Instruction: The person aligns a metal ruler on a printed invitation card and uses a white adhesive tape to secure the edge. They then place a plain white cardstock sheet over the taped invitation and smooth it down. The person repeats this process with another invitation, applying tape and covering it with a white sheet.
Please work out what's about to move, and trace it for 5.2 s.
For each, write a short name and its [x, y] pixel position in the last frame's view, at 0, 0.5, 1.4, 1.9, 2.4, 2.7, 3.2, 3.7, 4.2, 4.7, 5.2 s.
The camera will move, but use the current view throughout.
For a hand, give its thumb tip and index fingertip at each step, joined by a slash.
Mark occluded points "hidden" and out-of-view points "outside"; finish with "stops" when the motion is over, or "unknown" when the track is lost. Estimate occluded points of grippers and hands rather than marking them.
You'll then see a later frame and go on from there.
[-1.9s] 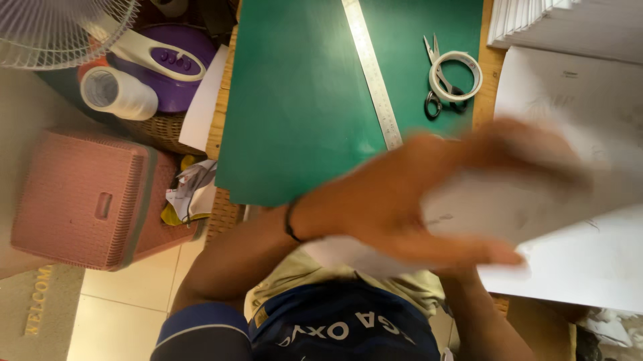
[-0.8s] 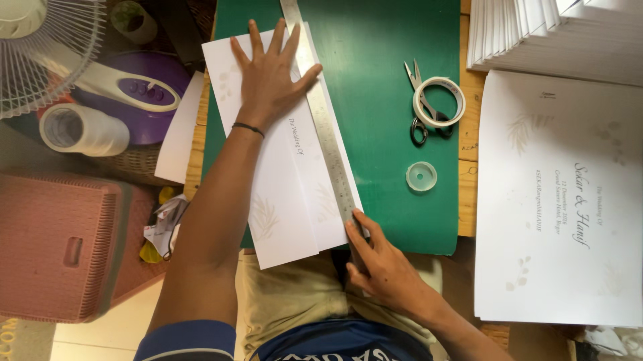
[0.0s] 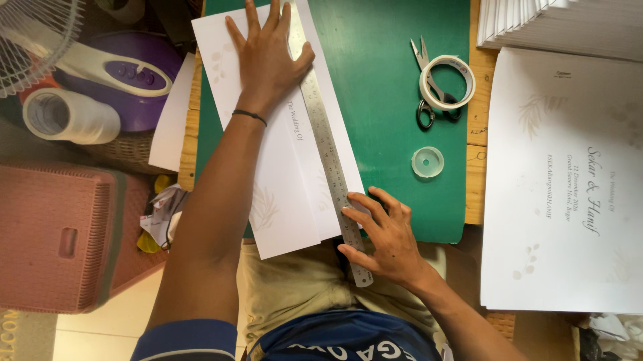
metal ruler: [323, 140] [324, 137] [326, 141] [335, 140] [336, 144] [334, 142] [374, 122] [329, 136] [319, 126] [315, 115] [324, 127]
folded wedding invitation: [285, 128] [287, 124] [287, 130] [295, 133] [295, 134] [284, 130] [286, 116] [280, 121] [278, 119] [280, 122] [271, 123]
small clear round plastic cap: [428, 161] [428, 161] [428, 161] [428, 161] [428, 161] [428, 161] [428, 161] [428, 161] [360, 162] [374, 206] [387, 248]
left hand: [307, 50]/[284, 1] [312, 47]/[296, 48] [329, 143]/[304, 54] [336, 144]/[312, 53] [335, 142]/[310, 43] [332, 139]/[306, 43] [336, 143]/[325, 76] [338, 150]/[325, 59] [336, 169]/[318, 91] [336, 173]/[304, 79] [339, 173]/[314, 87]
right hand: [340, 249]/[346, 211] [341, 248]/[353, 200] [349, 242]/[354, 203] [408, 182]/[372, 169] unknown

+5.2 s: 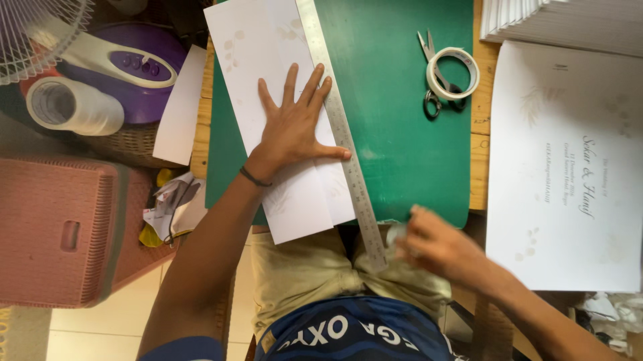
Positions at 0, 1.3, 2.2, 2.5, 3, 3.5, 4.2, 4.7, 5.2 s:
metal ruler: [337, 118] [423, 125] stops
folded wedding invitation: [281, 115] [324, 170] [610, 201] [632, 208] hidden hidden hidden hidden hidden
small clear round plastic cap: [397, 237] [459, 141] stops
flat invitation sheets with plain white backs: [568, 168] [568, 168] [568, 168] [568, 168] [569, 170] [568, 171] [565, 173] [621, 224] [314, 193]
left hand: [350, 164]/[324, 81] [401, 331]/[414, 296] [389, 213]/[372, 132] [399, 203]/[391, 122] [402, 204]/[397, 121] [402, 205]/[398, 120] [404, 204]/[401, 120] [431, 183]/[432, 117] [184, 189]/[198, 195]
right hand: [395, 249]/[391, 235] [415, 253]/[403, 268] [575, 300]/[554, 301] [495, 300]/[505, 278] [480, 283]/[501, 262] [489, 283]/[493, 269] [496, 277]/[503, 273] [569, 289]/[574, 276] [401, 156]/[388, 137]

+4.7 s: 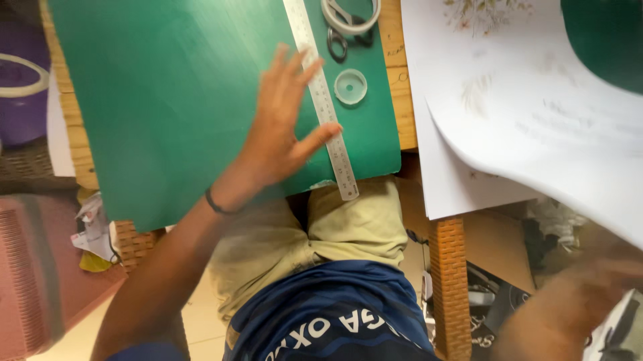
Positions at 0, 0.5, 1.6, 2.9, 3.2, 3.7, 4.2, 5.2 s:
white tape roll: [351, 10] [351, 10] [347, 155] [340, 202] [340, 204] [338, 201] [334, 195] [339, 171]
black-handled scissors: [342, 28] [342, 28] [342, 28] [342, 28] [342, 28] [342, 28] [342, 28] [358, 16]
flat invitation sheets with plain white backs: [548, 125] [238, 172] [159, 163] [173, 152] [175, 151] [170, 148] [171, 143] [163, 153]
left hand: [344, 130]/[325, 59] [106, 201]/[129, 203] [17, 183]/[12, 179] [225, 1]/[225, 6] [225, 4]/[224, 7] outside/[219, 12] [233, 22]/outside [322, 158]/[317, 170]
right hand: [511, 203]/[513, 189] [308, 109]/[283, 91] [352, 193]/[344, 181] [348, 202]/[339, 185] [348, 198]/[339, 187] [343, 198]/[336, 189] [339, 200]/[329, 182] [386, 47]/[378, 12]

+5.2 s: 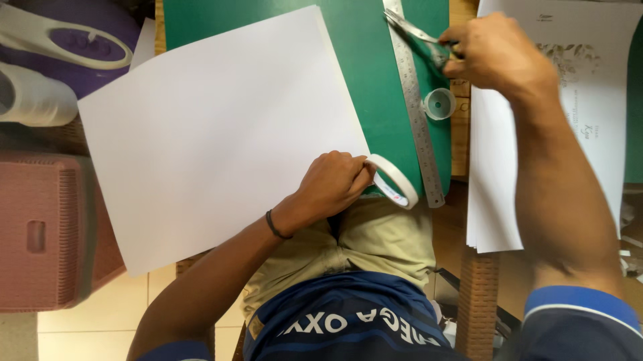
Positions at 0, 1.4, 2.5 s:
white tape roll: [392, 182] [380, 164] [369, 204]
flat invitation sheets with plain white backs: [226, 138] [221, 137] [241, 138]
left hand: [373, 166]/[363, 177] [370, 169]/[370, 152] [314, 66]/[324, 73]
right hand: [447, 73]/[445, 39] [395, 193]/[395, 193] [367, 240]/[373, 189]

